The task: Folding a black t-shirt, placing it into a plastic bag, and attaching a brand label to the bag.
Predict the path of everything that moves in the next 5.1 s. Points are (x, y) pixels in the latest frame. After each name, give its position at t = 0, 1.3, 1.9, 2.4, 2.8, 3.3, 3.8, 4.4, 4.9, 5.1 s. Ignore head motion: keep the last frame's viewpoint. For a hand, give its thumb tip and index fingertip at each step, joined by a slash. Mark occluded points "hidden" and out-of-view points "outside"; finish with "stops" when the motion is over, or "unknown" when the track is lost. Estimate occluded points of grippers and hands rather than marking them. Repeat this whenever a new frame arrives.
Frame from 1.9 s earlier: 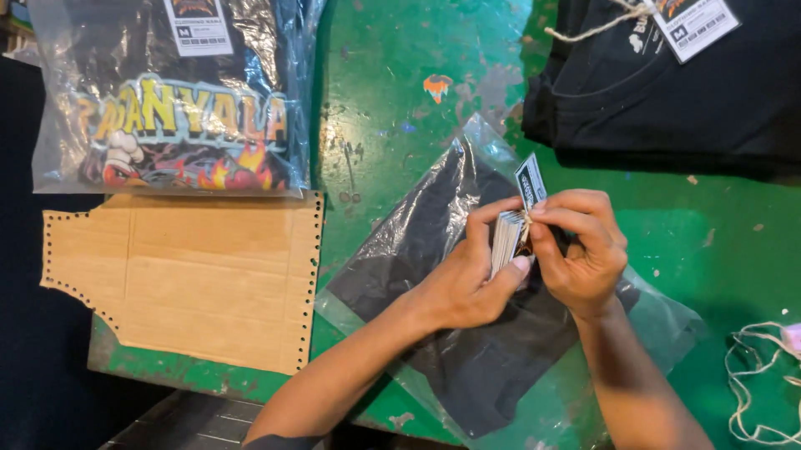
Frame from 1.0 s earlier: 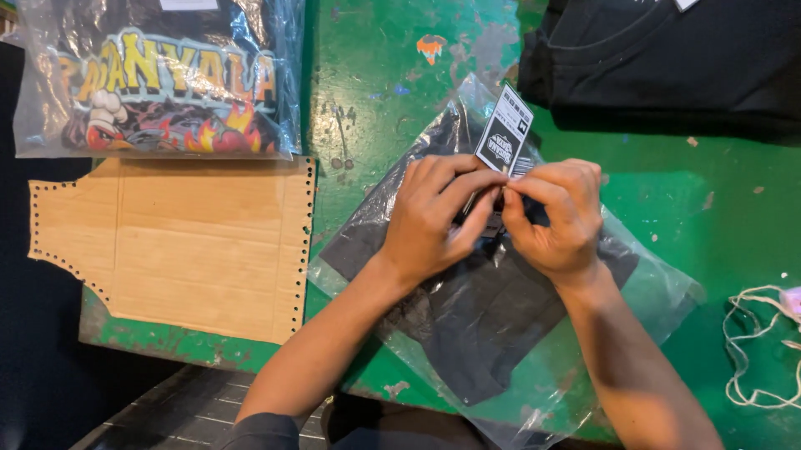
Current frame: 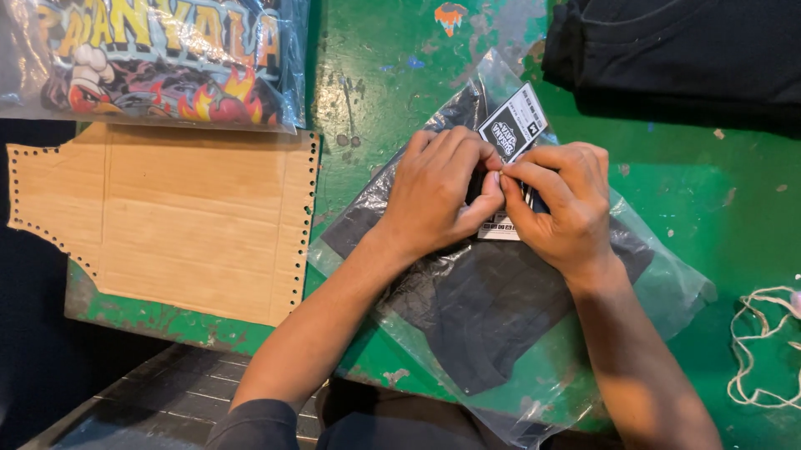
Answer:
bundle of clothing tags tied with string: (503, 206) (498, 220) (501, 218) (495, 227) (500, 226) (499, 218) (504, 226) (506, 218) stops
single black-and-white clothing tag: (516, 127) (509, 150) stops
left hand: (495, 172)/(489, 167) (501, 190)/(488, 179) (499, 188)/(487, 179) (499, 199)/(488, 188) (503, 194)/(493, 183) stops
right hand: (504, 172)/(506, 167) (509, 184)/(505, 183) (506, 182)/(504, 177) (506, 185)/(504, 184) (514, 182)/(516, 186) (512, 180)/(509, 184) (512, 186)/(517, 183) (514, 179)/(514, 185) (516, 178)/(518, 173) (513, 179)/(517, 175)

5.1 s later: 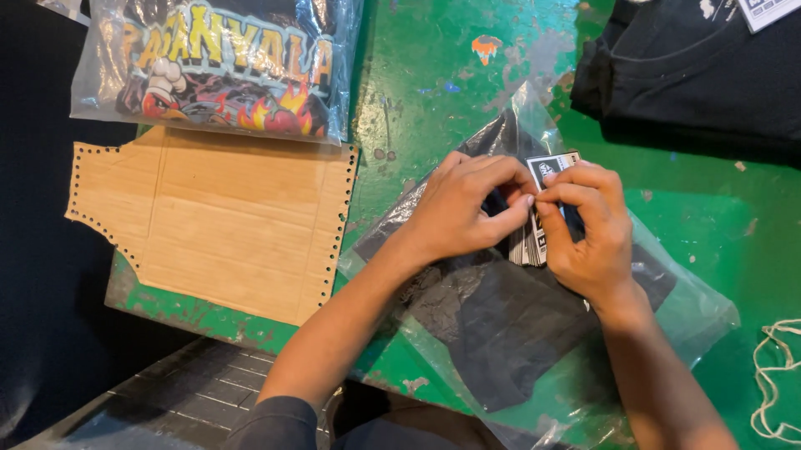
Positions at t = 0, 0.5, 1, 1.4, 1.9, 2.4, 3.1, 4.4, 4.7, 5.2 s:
left hand: (533, 205)/(526, 196) (526, 199)/(516, 194) (528, 207)/(514, 200) (534, 208)/(524, 201) (534, 209)/(523, 202) (528, 191)/(523, 196) (532, 202)/(520, 194) (527, 207)/(520, 203) (526, 202)/(531, 192) (535, 196)/(540, 181)

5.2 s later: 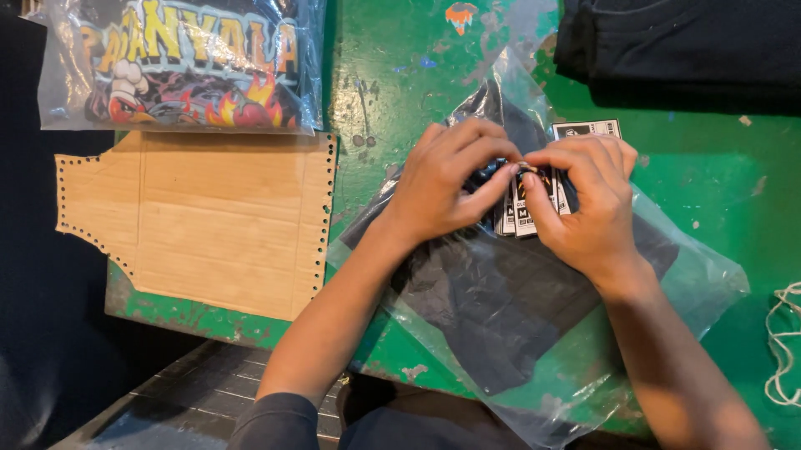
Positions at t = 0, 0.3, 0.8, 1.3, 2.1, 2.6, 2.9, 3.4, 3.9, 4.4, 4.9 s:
left hand: (515, 170)/(519, 155) (511, 164)/(510, 160) (513, 165)/(512, 164) (513, 165)/(511, 164) (512, 165)/(509, 165) (507, 167)/(516, 161) (509, 167)/(517, 160) (514, 178)/(514, 167) (511, 182)/(504, 174) (505, 181)/(505, 175) (510, 185)/(497, 179)
right hand: (527, 171)/(532, 162) (528, 168)/(535, 163) (526, 170)/(533, 168) (527, 166)/(530, 162) (522, 167)/(526, 167) (520, 165)/(525, 162) (519, 164)/(527, 159) (518, 173)/(523, 168) (515, 178)/(518, 172) (515, 177)/(518, 171) (510, 180)/(515, 172)

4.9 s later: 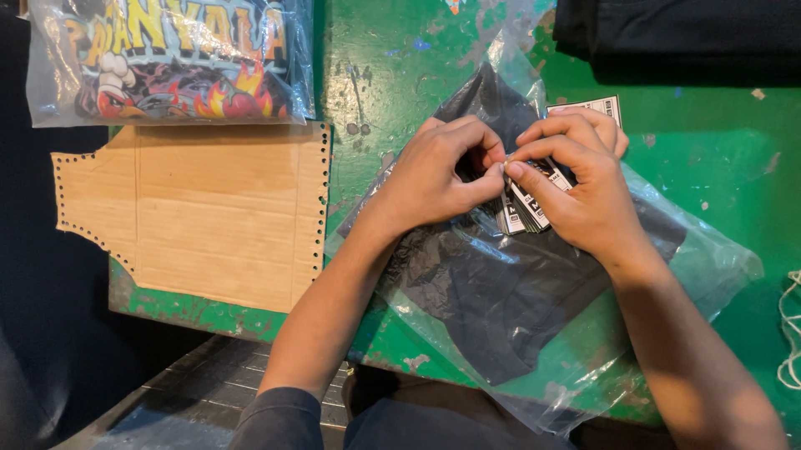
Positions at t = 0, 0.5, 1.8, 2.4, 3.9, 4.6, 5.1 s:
left hand: (507, 172)/(494, 165) (493, 166)/(491, 159) (497, 164)/(497, 160) (499, 164)/(499, 162) (501, 144)/(511, 141) (504, 161)/(503, 158) (504, 156)/(501, 153)
right hand: (508, 167)/(513, 158) (526, 156)/(503, 160) (512, 164)/(521, 163) (513, 165)/(524, 164) (518, 158)/(523, 155) (540, 150)/(529, 135) (538, 142)/(541, 137)

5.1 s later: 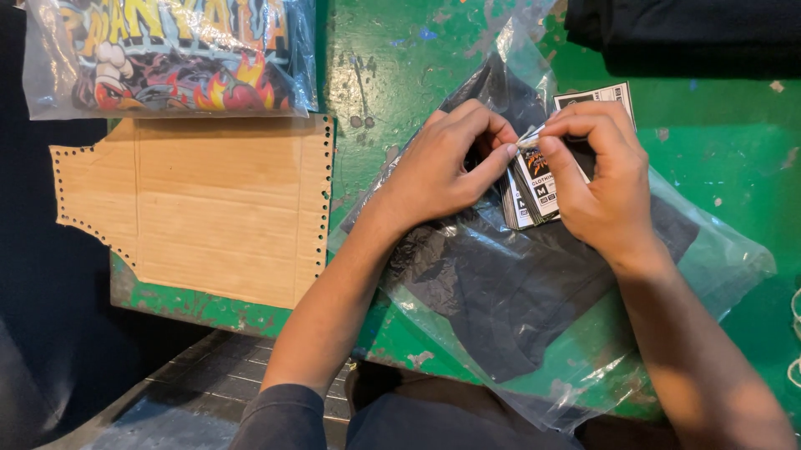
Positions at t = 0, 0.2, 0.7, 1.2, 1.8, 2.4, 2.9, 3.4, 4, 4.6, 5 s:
left hand: (512, 150)/(508, 146) (510, 149)/(508, 145) (510, 144)/(505, 144) (509, 145)/(509, 144) (505, 142)/(502, 144) (514, 146)/(507, 148) (514, 153)/(506, 150) (514, 158)/(508, 154) (517, 156)/(532, 140) (510, 145)/(506, 146) (510, 142)/(506, 143)
right hand: (547, 135)/(550, 130) (553, 133)/(558, 133) (541, 148)/(554, 140) (536, 144)/(539, 138) (527, 149)/(531, 144) (558, 130)/(560, 129) (555, 140)/(547, 156) (546, 137)/(550, 138) (565, 125)/(565, 131) (550, 154)/(558, 147) (545, 143)/(547, 141)

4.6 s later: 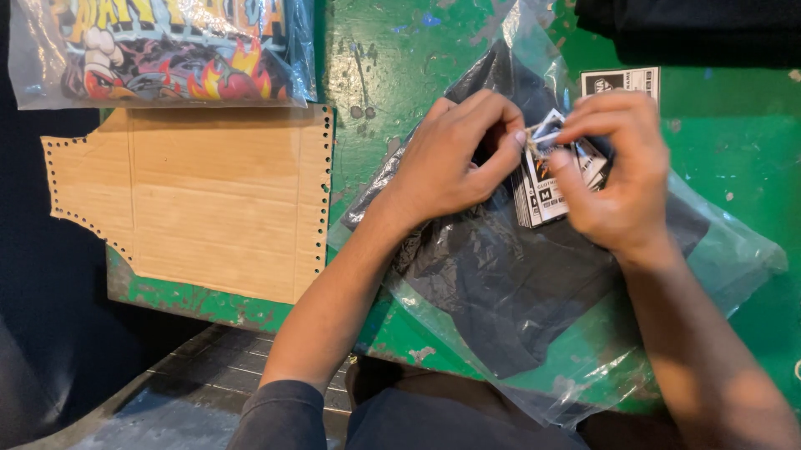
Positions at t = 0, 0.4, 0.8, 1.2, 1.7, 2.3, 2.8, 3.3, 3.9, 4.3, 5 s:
left hand: (517, 137)/(513, 138) (517, 134)/(512, 135) (526, 154)/(530, 138) (530, 155)/(527, 148) (525, 146)/(524, 145) (534, 149)/(535, 141) (533, 147)/(523, 142) (518, 154)/(511, 149) (516, 163)/(506, 156) (519, 157)/(520, 151) (521, 163)/(508, 153)
right hand: (558, 147)/(567, 139) (553, 135)/(555, 133) (564, 131)/(559, 137) (561, 122)/(567, 116) (542, 142)/(549, 139) (555, 145)/(562, 147) (544, 147)/(553, 146) (532, 152)/(539, 152) (539, 155)/(547, 152) stops

